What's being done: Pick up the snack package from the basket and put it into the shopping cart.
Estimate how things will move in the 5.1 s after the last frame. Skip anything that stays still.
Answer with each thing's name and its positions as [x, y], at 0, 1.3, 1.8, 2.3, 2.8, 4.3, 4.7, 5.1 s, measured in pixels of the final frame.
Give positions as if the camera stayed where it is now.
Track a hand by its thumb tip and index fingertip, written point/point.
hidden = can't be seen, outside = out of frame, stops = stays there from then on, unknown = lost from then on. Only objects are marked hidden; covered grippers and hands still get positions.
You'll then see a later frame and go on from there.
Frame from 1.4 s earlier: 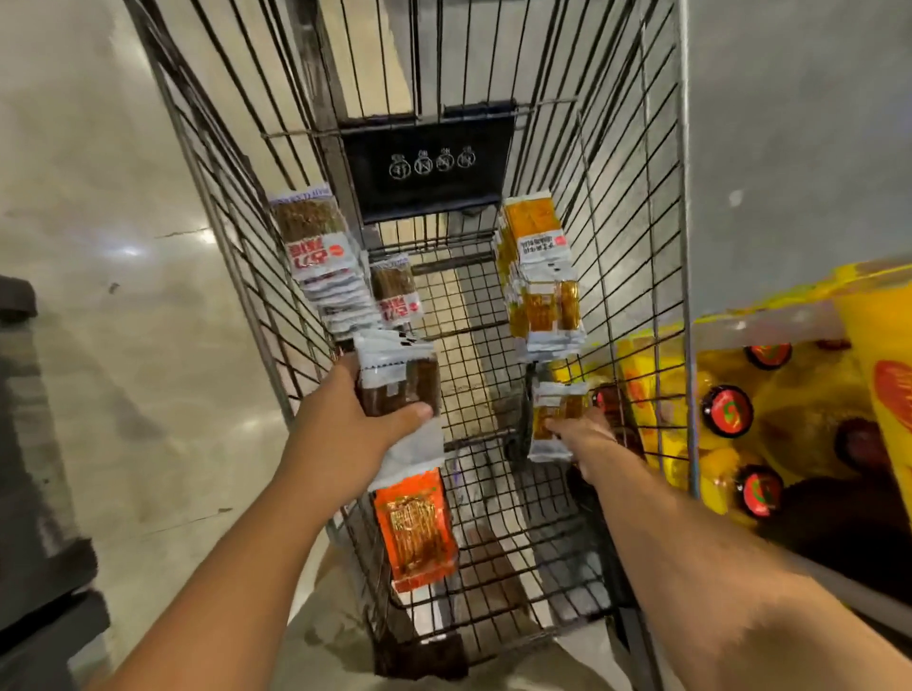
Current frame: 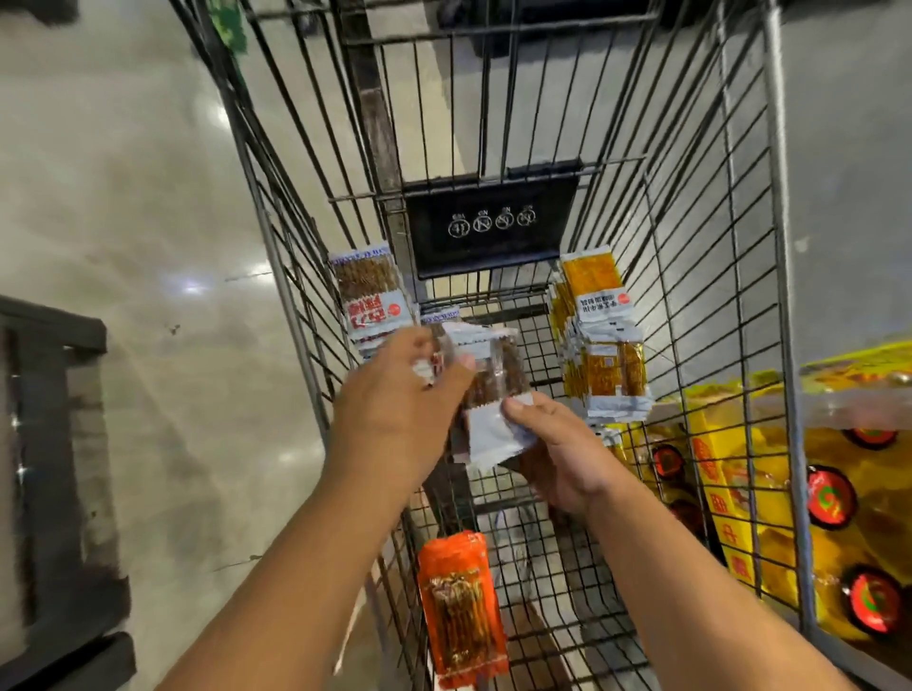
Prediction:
brown snack packets with white ends: [484, 392] [440, 326] [442, 338] [442, 338] [442, 338] hidden hidden hidden
left hand: [472, 350]/[449, 337] [310, 308]/[318, 252] [301, 309]/[305, 271] [350, 371]/[265, 307] [475, 672]/[432, 524] unknown
right hand: [498, 406]/[488, 408] [438, 349]/[453, 349] [501, 397]/[504, 408] [624, 409]/[611, 382] outside/[833, 683] unknown

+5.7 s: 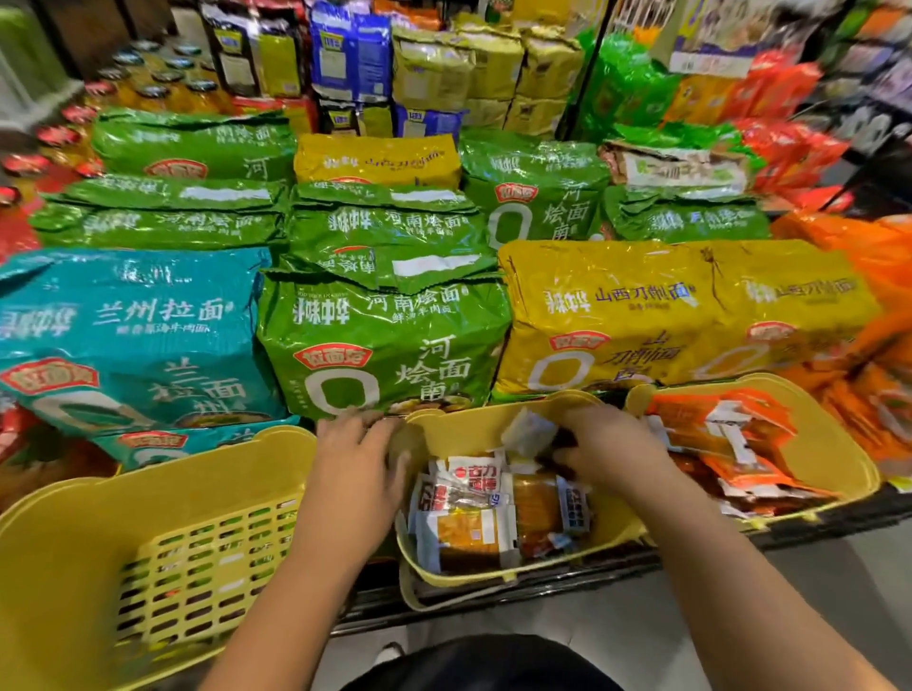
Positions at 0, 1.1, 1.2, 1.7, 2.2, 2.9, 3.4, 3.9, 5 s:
brown Gulilabang snack packets: [527, 437] [350, 448] [354, 449] [428, 448] [386, 466] [411, 467] [432, 466] [463, 516] hidden
amber snack packets with white ends: hidden hidden hidden hidden [530, 502] [549, 495] [549, 487] [608, 465] outside
left hand: [410, 462]/[400, 422] [364, 436]/[354, 400] [365, 437]/[357, 400] [435, 444]/[427, 407] [395, 448]/[387, 412] [426, 448]/[417, 414] [445, 444]/[438, 410] [463, 479]/[455, 460] unknown
right hand: [556, 450]/[555, 439] [526, 514]/[520, 491] [554, 478]/[548, 467] [484, 422]/[473, 423] [532, 508]/[538, 510] [542, 485]/[544, 479] [551, 501]/[546, 467] [611, 459]/[591, 419] outside

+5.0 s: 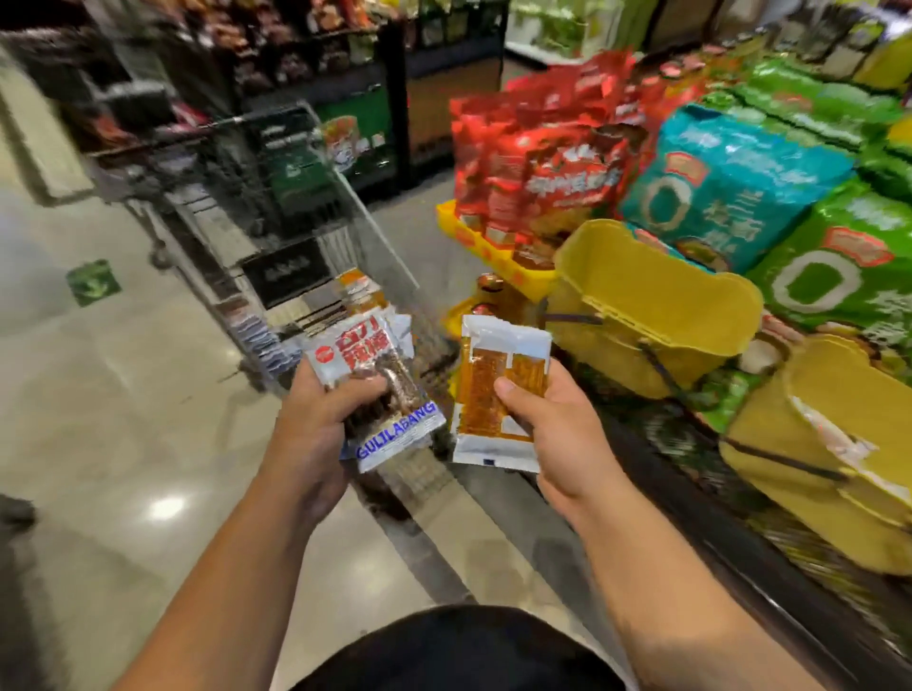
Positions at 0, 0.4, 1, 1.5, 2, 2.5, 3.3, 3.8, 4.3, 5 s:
brown Gulilabang snack packets: [373, 389] [188, 411] [257, 325] [266, 321] [273, 334] [280, 347] [281, 351] [285, 347] [333, 357] [289, 333]
amber snack packets with white ends: [502, 395] [393, 387] [374, 295] [383, 301] [398, 351] [393, 356] [396, 353] stops
left hand: [390, 387]/[374, 346] [179, 404]/[161, 375] [258, 320]/[241, 301] [261, 302]/[249, 300] [273, 321]/[263, 324] [280, 331]/[267, 335] [281, 334]/[268, 338] [282, 321]/[266, 335] [252, 326]/[229, 315] [242, 330]/[229, 335]
right hand: [498, 389]/[499, 360] [370, 372]/[377, 357] [361, 276]/[359, 282] [372, 292]/[370, 288] [390, 342]/[401, 342] [387, 335]/[395, 330] [391, 361]/[391, 362] [295, 322]/[291, 336] [329, 334]/[328, 346] [285, 321]/[289, 320]

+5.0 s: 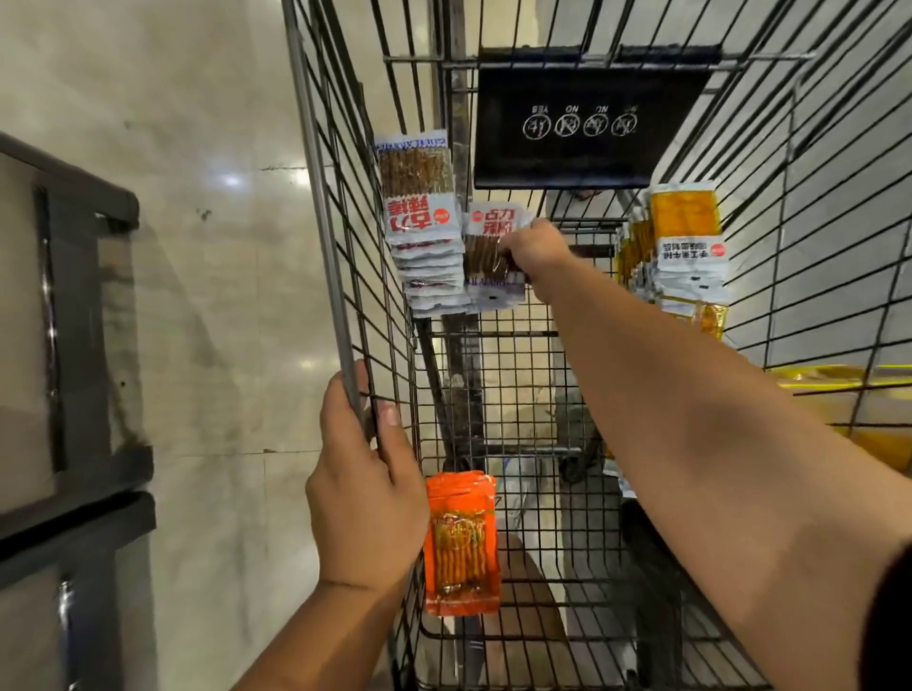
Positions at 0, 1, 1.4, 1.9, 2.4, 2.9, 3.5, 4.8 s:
left hand: [388, 405]/[358, 365] [381, 408]/[353, 368] [378, 410]/[353, 368] [401, 421]/[358, 365] outside/[600, 526] unknown
right hand: [502, 243]/[508, 239] [479, 271]/[495, 244] [507, 260]/[523, 224] [531, 475]/[534, 427] outside unknown

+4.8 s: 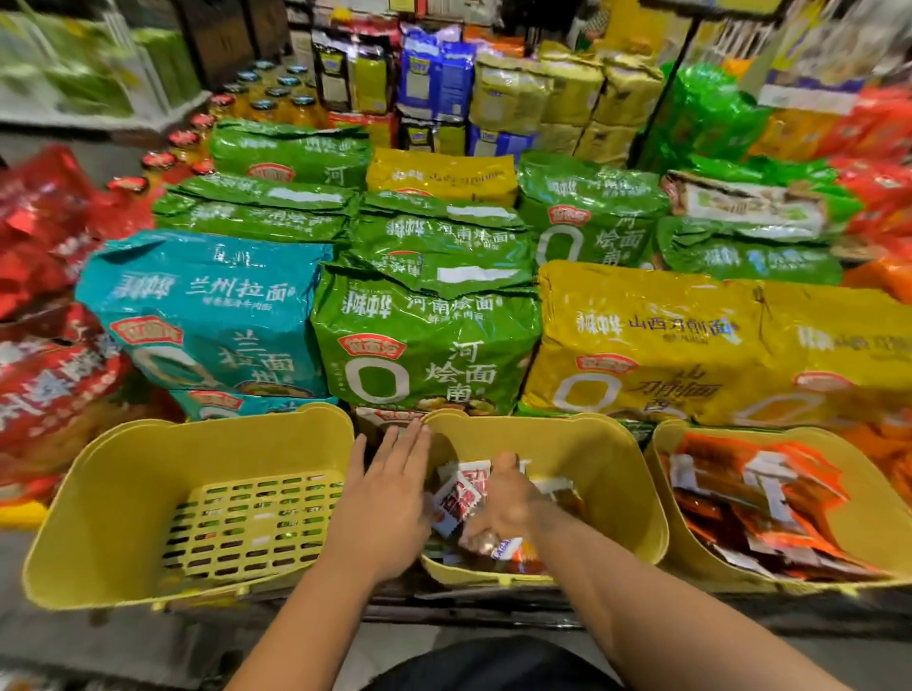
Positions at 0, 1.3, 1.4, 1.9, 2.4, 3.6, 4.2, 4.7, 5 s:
brown Gulilabang snack packets: [465, 502] [400, 451] [399, 456] [372, 462] [374, 460] [353, 486] outside outside outside
amber snack packets with white ends: [559, 499] [563, 526] [564, 527] [528, 500] [502, 498] [492, 492] [530, 580] outside outside
left hand: [429, 495]/[423, 428] [413, 439]/[408, 403] [412, 444]/[403, 405] [389, 445]/[375, 411] [388, 444]/[381, 418] [360, 469]/[357, 439] [372, 673]/[338, 618] outside outside
right hand: [468, 514]/[497, 478] [554, 492]/[563, 496] [554, 518]/[565, 515] [522, 513]/[527, 501] [496, 500]/[517, 493] [490, 488]/[482, 461] [520, 547]/[487, 535] outside outside

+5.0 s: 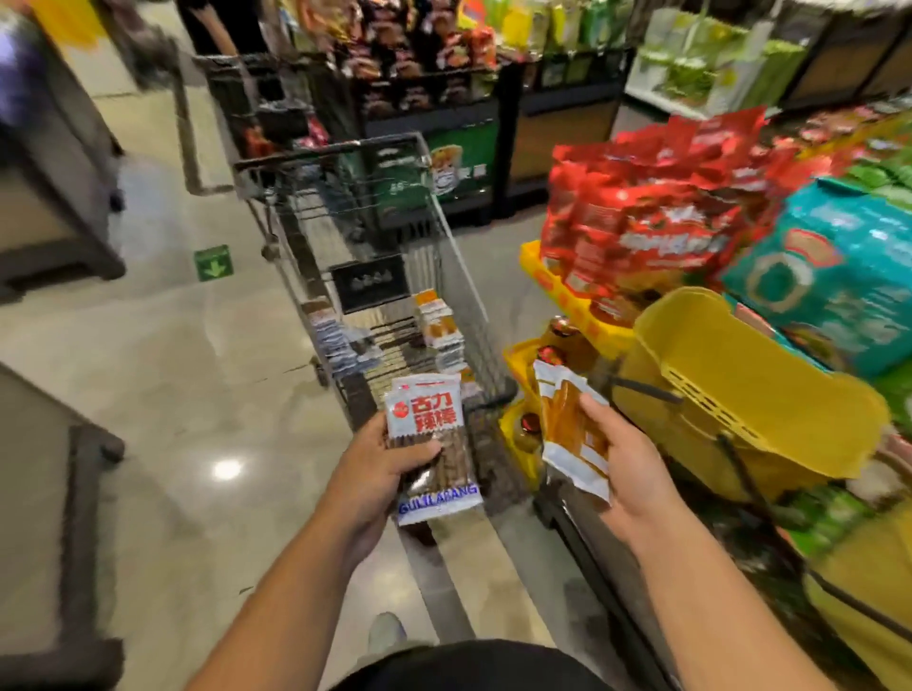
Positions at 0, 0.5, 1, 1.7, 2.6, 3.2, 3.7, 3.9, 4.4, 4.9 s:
brown Gulilabang snack packets: [432, 449] [310, 386] [338, 314] [354, 313] [351, 340] [351, 339] [352, 332] [339, 318] [355, 301] [362, 331]
amber snack packets with white ends: [574, 429] [443, 374] [444, 302] [457, 347] [445, 361] [451, 365] [445, 361] stops
left hand: [437, 455]/[432, 417] [316, 380]/[314, 359] [347, 305]/[339, 295] [359, 316]/[349, 317] [347, 340]/[338, 345] [348, 339]/[338, 345] [356, 332]/[335, 328] [345, 302]/[328, 305] [298, 272]/[275, 266] [290, 285]/[290, 278]
right hand: [578, 399]/[561, 388] [428, 366]/[430, 352] [434, 300]/[439, 291] [456, 351]/[459, 347] [439, 355]/[451, 358] [450, 379]/[460, 371] [399, 345]/[394, 354] [370, 313]/[359, 326] [364, 305]/[366, 306] [370, 328]/[372, 330]

